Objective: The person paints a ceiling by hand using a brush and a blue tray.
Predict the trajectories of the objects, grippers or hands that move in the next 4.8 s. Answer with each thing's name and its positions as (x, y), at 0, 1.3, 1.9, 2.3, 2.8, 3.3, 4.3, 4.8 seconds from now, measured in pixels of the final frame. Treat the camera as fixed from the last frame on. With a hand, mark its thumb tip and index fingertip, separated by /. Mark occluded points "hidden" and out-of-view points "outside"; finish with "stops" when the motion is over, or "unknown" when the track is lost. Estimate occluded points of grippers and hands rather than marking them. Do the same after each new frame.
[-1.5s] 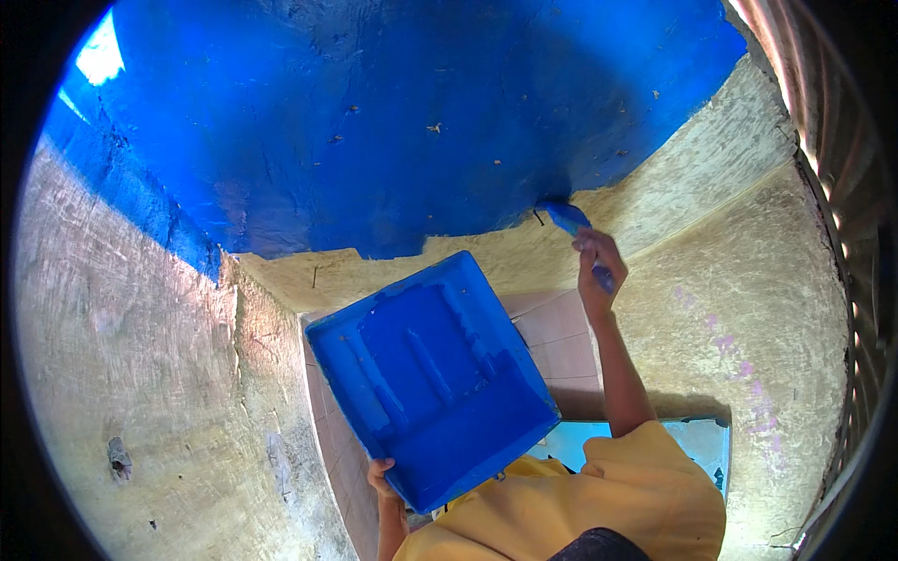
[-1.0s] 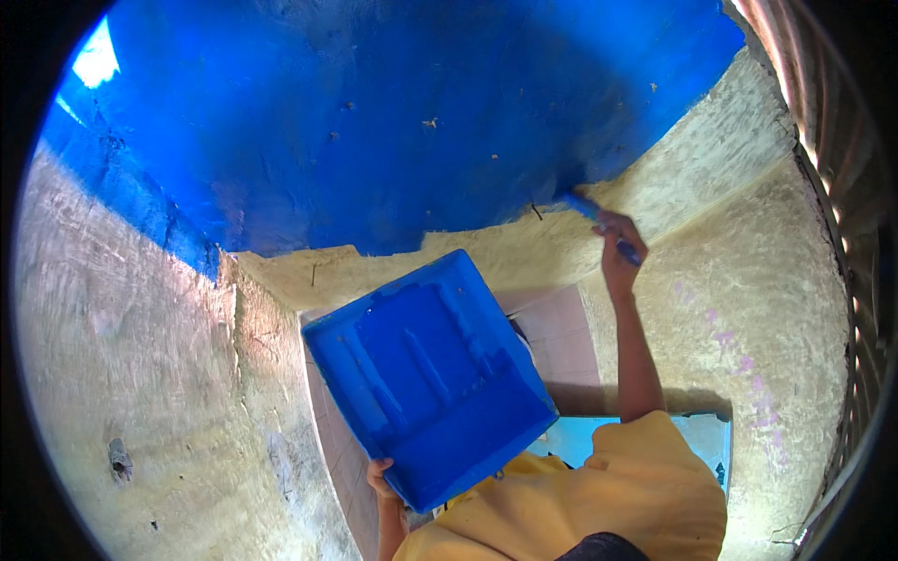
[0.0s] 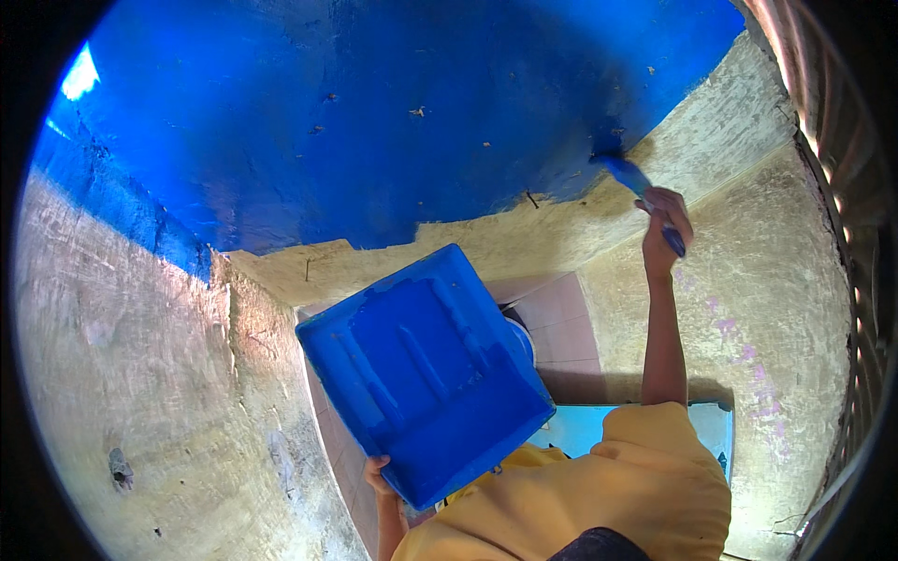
blue paint tray: (424, 373) (426, 368) (438, 368) (445, 372) (462, 367) (461, 365) hidden hidden
paintbrush with blue handle: (643, 196) (512, 392) (526, 365) (554, 348) (568, 315) (576, 303) (789, 132) (747, 136)
left hand: (382, 457)/(385, 429) (384, 450)/(388, 425) (391, 445)/(397, 421) (398, 447)/(405, 417) (406, 435)/(415, 426) (409, 427)/(415, 424) unknown
right hand: (653, 209)/(645, 204) (497, 393)/(507, 391) (539, 377)/(528, 370) (557, 349)/(552, 342) (575, 297)/(567, 306) (586, 305)/(577, 304) (806, 172)/(796, 147) (765, 160)/(758, 150)

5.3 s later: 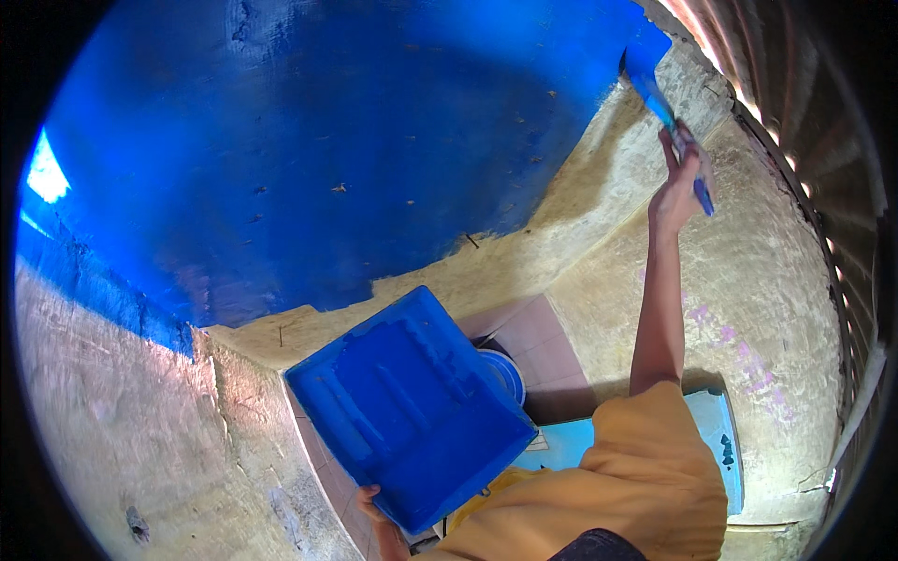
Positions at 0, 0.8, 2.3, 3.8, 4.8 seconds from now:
paintbrush with blue handle: (669, 123) (689, 108) (580, 217) (658, 187) (721, 112)
right hand: (699, 147)/(686, 133) (710, 136)/(700, 125) (591, 224)/(587, 220) (682, 205)/(671, 195) (743, 132)/(735, 119)

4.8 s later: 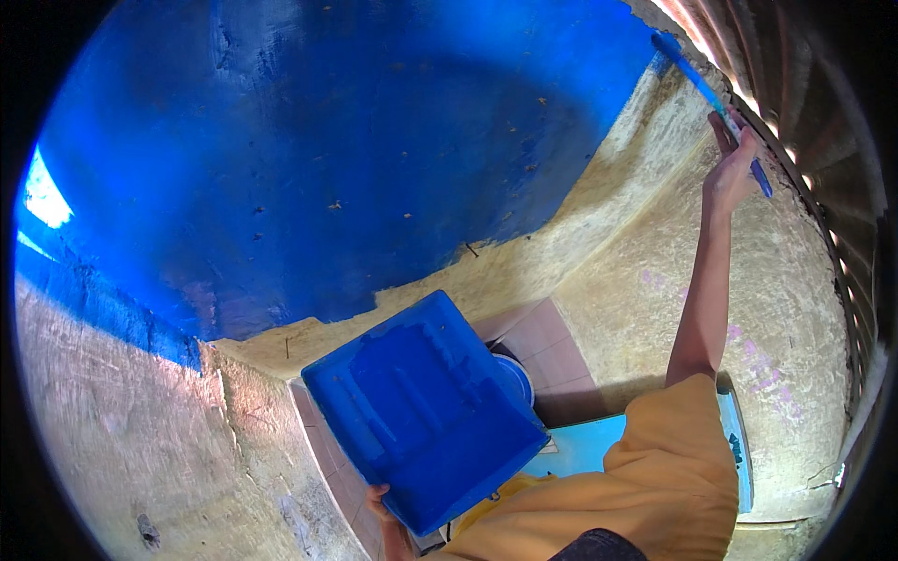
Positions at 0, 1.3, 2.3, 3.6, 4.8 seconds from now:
blue paint tray: (424, 411) (427, 408) (427, 412) (422, 411) (413, 428)
paintbrush with blue handle: (717, 108) (713, 130) (698, 115) (678, 151) (520, 410)
left hand: (381, 485)/(384, 456) (383, 483)/(383, 453) (383, 486)/(390, 465) (381, 484)/(383, 461) (379, 509)/(380, 480)
right hand: (740, 128)/(731, 115) (738, 144)/(722, 130) (719, 140)/(709, 128) (702, 161)/(688, 147) (512, 384)/(507, 374)

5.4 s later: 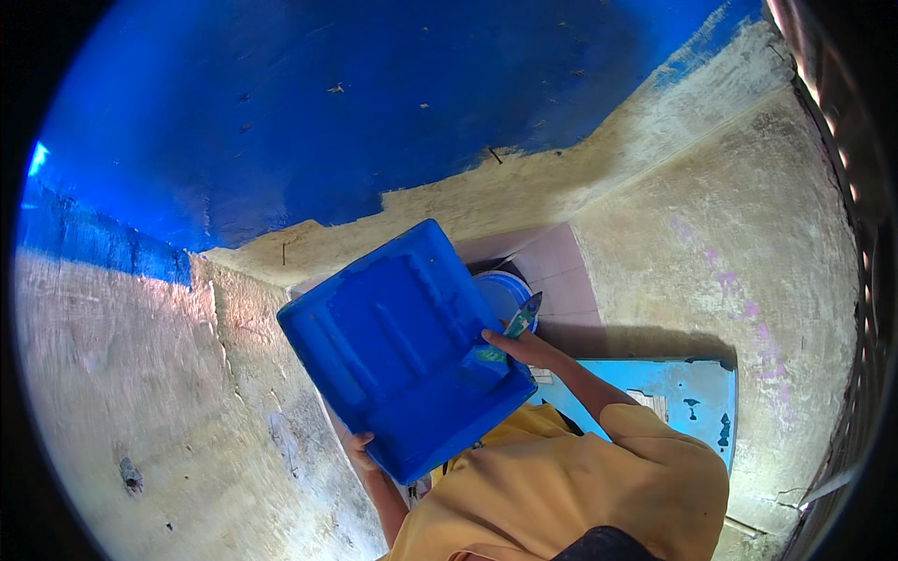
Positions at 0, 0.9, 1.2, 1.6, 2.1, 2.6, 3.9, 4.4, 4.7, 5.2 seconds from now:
blue paint tray: (407, 351) (485, 331) (510, 319) (511, 316) (503, 316) (504, 316) (498, 309) (504, 313) stops
paintbrush with blue handle: (508, 334) (576, 343) (605, 343) (596, 334) (591, 346) (595, 344) (586, 339) (592, 325) (598, 341) (620, 299)
left hand: (365, 431)/(364, 405) (417, 362)/(427, 358) (456, 347)/(472, 342) (448, 352)/(457, 350) (443, 350)/(451, 338) (446, 353)/(454, 336) (437, 346)/(448, 329) (445, 348)/(454, 334) (445, 351)/(451, 341) (446, 348)/(455, 333)
right hand: (483, 332)/(489, 320) (566, 331)/(560, 326) (595, 327)/(587, 320) (587, 321)/(581, 320) (597, 338)/(596, 336) (591, 347)/(598, 338) (585, 343)/(591, 332) (595, 342)/(597, 331) (595, 352)/(598, 341) (646, 299)/(637, 299)

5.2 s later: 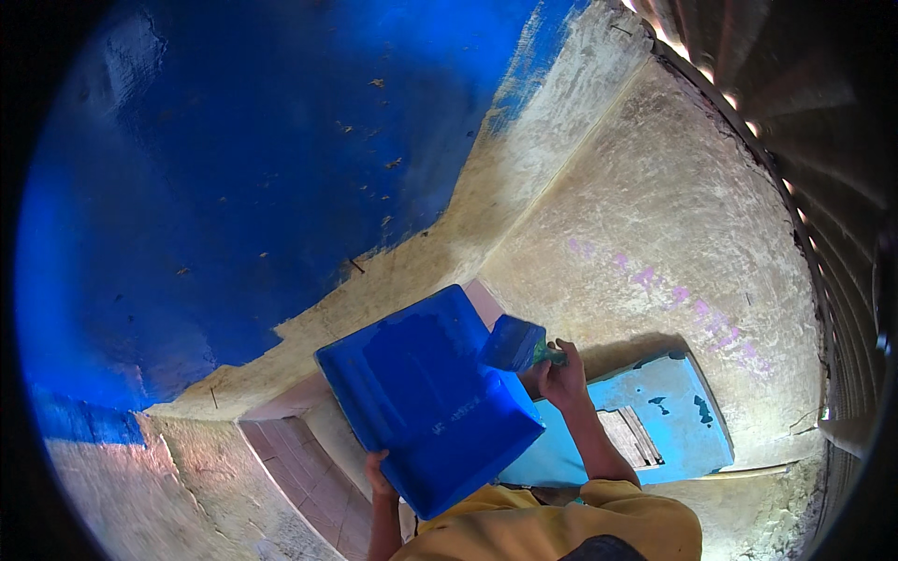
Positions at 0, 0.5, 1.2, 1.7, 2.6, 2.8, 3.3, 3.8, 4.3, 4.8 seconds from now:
blue paint tray: (428, 397) (419, 393) (420, 400) (416, 400) (415, 406) stops
paintbrush with blue handle: (533, 351) (628, 124) (539, 204) (676, 61) (562, 159) (511, 234) (558, 189) (516, 217) (532, 210) (567, 184)
left hand: (381, 450)/(388, 432) (377, 447)/(380, 425) (375, 456)/(381, 437) (371, 458)/(375, 441) (371, 462)/(378, 447) (371, 468)/(376, 450) (368, 467)/(373, 449) (367, 462)/(372, 441) (372, 465)/(379, 448) (369, 465)/(376, 447)
right hand: (560, 340)/(551, 344) (666, 167)/(650, 148) (566, 201)/(555, 194) (699, 81)/(683, 62) (592, 190)/(573, 172) (532, 241)/(521, 232) (585, 214)/(570, 200) (526, 216)/(520, 213) (562, 219)/(549, 210) (594, 197)/(580, 188)

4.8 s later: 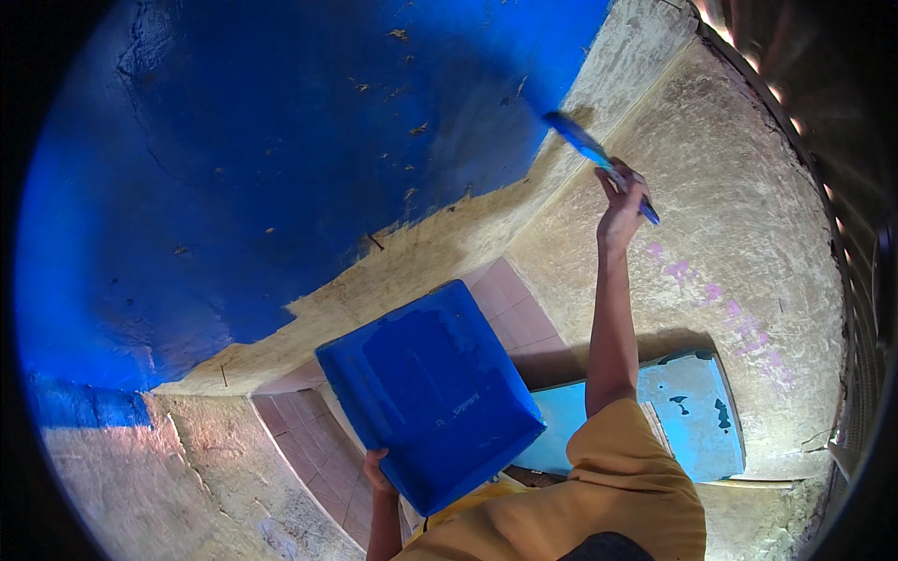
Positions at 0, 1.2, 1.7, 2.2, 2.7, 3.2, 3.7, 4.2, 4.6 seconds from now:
paintbrush with blue handle: (606, 164) (635, 140) (680, 67) (688, 83) (708, 68) (720, 49) (696, 40) (671, 64) (605, 139)
right hand: (635, 180)/(620, 170) (675, 144)/(657, 134) (716, 87)/(695, 75) (725, 95)/(708, 86) (743, 84)/(726, 71) (750, 79)/(729, 58) (728, 51)/(713, 41) (702, 82)/(686, 71) (620, 128)/(614, 129)

